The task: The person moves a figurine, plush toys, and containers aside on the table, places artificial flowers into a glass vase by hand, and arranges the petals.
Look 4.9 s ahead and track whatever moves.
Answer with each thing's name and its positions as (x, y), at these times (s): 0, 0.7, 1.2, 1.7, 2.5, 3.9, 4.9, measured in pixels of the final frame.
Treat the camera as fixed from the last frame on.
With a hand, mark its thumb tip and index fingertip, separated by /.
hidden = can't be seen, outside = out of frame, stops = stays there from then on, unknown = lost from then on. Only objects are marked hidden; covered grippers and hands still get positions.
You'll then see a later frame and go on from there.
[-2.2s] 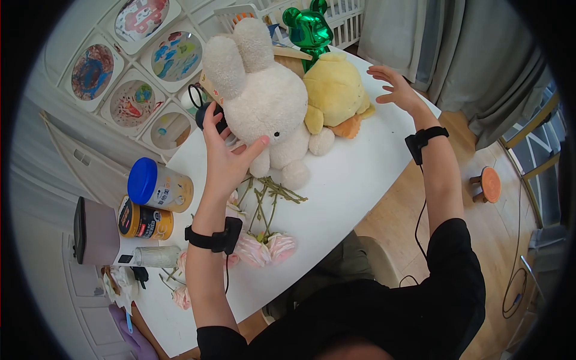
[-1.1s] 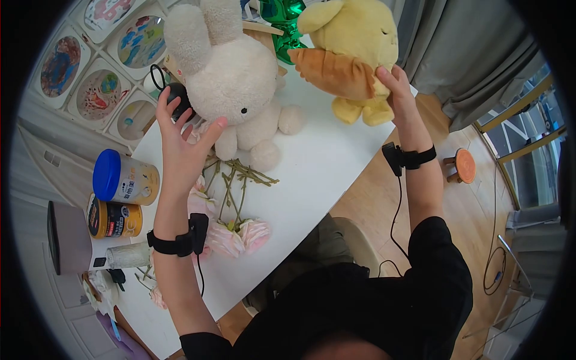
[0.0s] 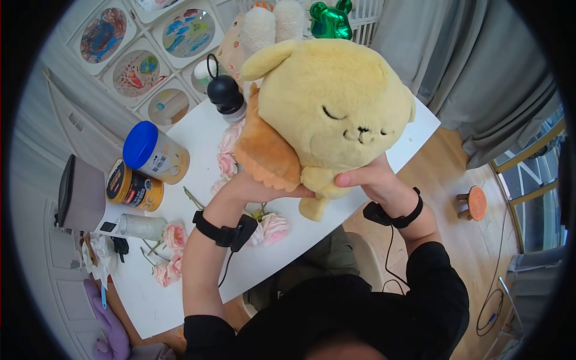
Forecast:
yellow plush dog: (324, 117) (366, 82) (346, 87) (346, 92) (344, 93) (353, 88) (363, 89)
white plush rabbit: (268, 31) (268, 31) (294, 80) (289, 81) (276, 81) stops
left hand: (315, 199)/(318, 154) (258, 137)/(254, 108) (291, 106)/(245, 63) (290, 104)/(252, 62) (350, 112)/(350, 66) (349, 88)/(354, 57) (364, 103)/(370, 62)
right hand: (338, 177)/(326, 118) (393, 104)/(378, 74) (367, 104)/(354, 77) (364, 116)/(353, 93) (368, 112)/(358, 88) (374, 107)/(366, 90) (380, 109)/(369, 84)

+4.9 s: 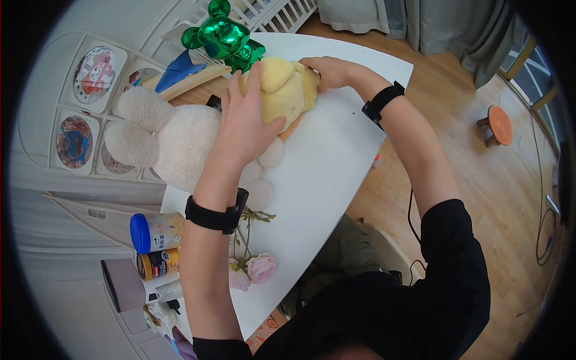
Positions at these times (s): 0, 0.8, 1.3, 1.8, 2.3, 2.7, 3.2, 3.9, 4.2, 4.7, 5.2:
yellow plush dog: (281, 90) (270, 97) (275, 92) (278, 93) (260, 96) stops
white plush rabbit: (187, 147) (187, 147) (197, 141) (191, 145) (199, 141) (193, 144) stops
pale pink rose: hidden hidden hidden hidden hidden hidden (221, 165) (221, 165) (217, 189) (195, 200) (189, 211)
pale pink rose: hidden hidden hidden hidden hidden hidden (156, 256) (171, 250) (176, 248) (182, 246) (179, 232)
small deeper pink rose: hidden hidden hidden hidden hidden hidden (213, 214) (213, 214) (213, 214) (195, 247) (197, 250)
left hand: (278, 115)/(255, 64) (173, 188)/(129, 176) (196, 172)/(160, 154) (194, 186)/(150, 160) (196, 178)/(159, 157) (191, 187)/(156, 163) (149, 272)/(124, 257) (197, 291)/(186, 275) (189, 297)/(177, 281) (189, 300)/(175, 284) (186, 300)/(172, 286)
right hand: (324, 92)/(299, 68) (305, 103)/(276, 75) (303, 99)/(278, 68) (308, 104)/(281, 63) (270, 93)/(262, 70) (269, 96)/(260, 66) (294, 90)/(280, 34) (206, 220)/(189, 199) (197, 232)/(190, 219) (180, 235)/(169, 220) (211, 236)/(204, 234)

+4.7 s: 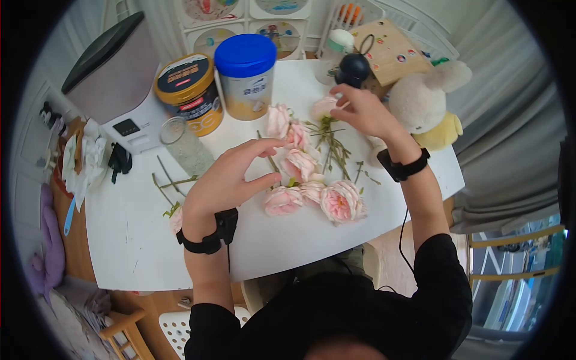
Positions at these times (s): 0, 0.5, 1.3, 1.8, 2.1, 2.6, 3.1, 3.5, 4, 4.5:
textured glass vase: (187, 148) (187, 148) (187, 148) (187, 148) (187, 148) (193, 145) (271, 91) (306, 92) (306, 104) (304, 106)
large pale pink rose: (340, 202) (340, 202) (340, 202) (340, 202) (340, 202) (339, 202) (332, 207) stops
pink rose with yellow center: (300, 166) (300, 166) (300, 166) (300, 166) (300, 166) (295, 173) (277, 189) (266, 208) (260, 206) (260, 206)
pale pink rose: (326, 107) (304, 105) (302, 109) (298, 118) (298, 118) (278, 145) (262, 163) (254, 165) (245, 167) (236, 168)
pale pink rose: (277, 120) (277, 106) (277, 106) (277, 106) (277, 106) (283, 106) (271, 123) (269, 125) (267, 128) (264, 130)
small deeper pink rose: (297, 137) (294, 140) (294, 140) (294, 140) (294, 140) (292, 134) (277, 152) (265, 160) stops
small peach pink rose: (284, 200) (284, 200) (284, 200) (284, 200) (284, 200) (281, 205) (273, 219) (260, 238) (258, 244) (258, 244)
left hand: (279, 181)/(283, 145) (268, 179)/(274, 143) (248, 167)/(241, 136) (118, 196)/(98, 191) (184, 155)/(130, 134) (200, 129)/(173, 108) (299, 86)/(275, 37) (329, 85)/(315, 56) (327, 99)/(313, 67) (280, 253)/(273, 197)
right hand: (332, 116)/(330, 93) (328, 146)/(320, 138) (333, 163)/(320, 140) (326, 162)/(313, 144) (327, 166)/(315, 152) (326, 154)/(317, 132) (319, 177)/(307, 158) (312, 192)/(299, 174) (313, 194)/(294, 174) (346, 173)/(325, 152)

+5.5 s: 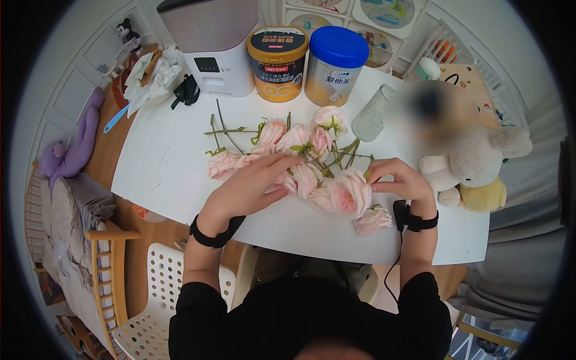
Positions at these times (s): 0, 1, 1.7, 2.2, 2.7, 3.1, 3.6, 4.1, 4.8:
large pale pink rose: (349, 193) (348, 32) (336, 67) (336, 58) (335, 59) (330, 63) (331, 67) (340, 65) (337, 32)
pink rose with yellow center: (303, 180) (303, 180) (303, 180) (303, 180) (303, 180) (295, 183) (297, 179) (325, 163) (389, 137)
left hand: (285, 189)/(299, 161) (354, 98)/(351, 88) (325, 77)/(328, 68) (322, 73)/(329, 67) (320, 73)/(330, 69) (314, 74)/(324, 69) (316, 75)/(326, 71) (328, 77)/(337, 71) (329, 74)/(333, 69)
right hand: (374, 191)/(370, 185) (403, 161)/(403, 125) (389, 165)/(383, 145) (373, 173)/(365, 169) (365, 161)/(356, 151) (363, 167)/(360, 159) (368, 169)/(364, 158) (390, 152)/(386, 140) (453, 152)/(459, 137)

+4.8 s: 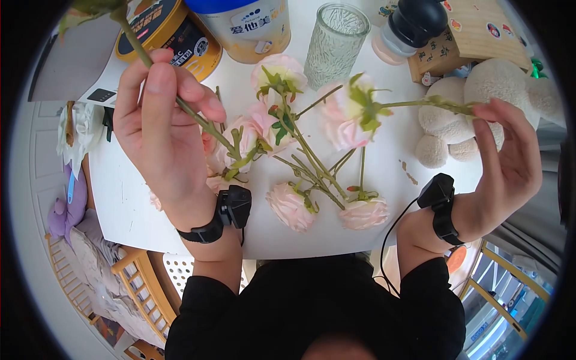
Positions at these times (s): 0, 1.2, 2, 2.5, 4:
large pale pink rose: (95, 11) outside outside (298, 137) outside
pink rose with yellow center: (347, 117) (164, 139) (510, 181) (472, 132) (546, 127)
left hand: (154, 71)/(167, 47) (311, 128)/(317, 59) (296, 118)/(322, 70) (263, 106)/(241, 74) (253, 76)/(207, 18)
right hand: (479, 122)/(493, 99) (360, 123)/(369, 77) (459, 152)/(468, 103) (424, 128)/(431, 83) (480, 101)/(507, 78)

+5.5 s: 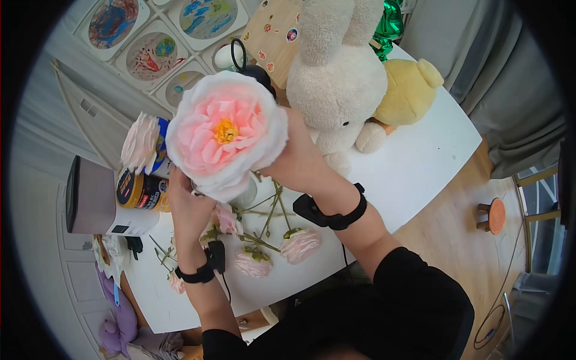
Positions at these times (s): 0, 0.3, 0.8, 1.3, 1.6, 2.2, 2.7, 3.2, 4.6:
textured glass vase: (239, 194) (228, 197) stops
large pale pink rose: (141, 144) (141, 159) (97, 219) (96, 240) (87, 212) (103, 188) (119, 189) (136, 178) (161, 222)
pink rose with yellow center: (226, 133) (288, 126) (256, 71) (267, 101) (250, 126) (207, 147) (200, 151) (197, 158) (201, 153)
left hand: (223, 185)/(195, 151) (231, 202)/(194, 157) (154, 205)/(143, 180) (149, 211)/(126, 197) (148, 209)/(100, 220) (164, 196)/(139, 199) (187, 192)/(170, 183) (194, 195)/(190, 179) (197, 191)/(192, 177)
right hand: (231, 157)/(229, 120) (249, 153)/(247, 112) (237, 135)/(228, 110) (234, 137)/(232, 122) (229, 157)/(222, 129) (204, 178)/(198, 148) (203, 179)/(197, 159) (208, 186)/(201, 168) (199, 184)/(198, 143)

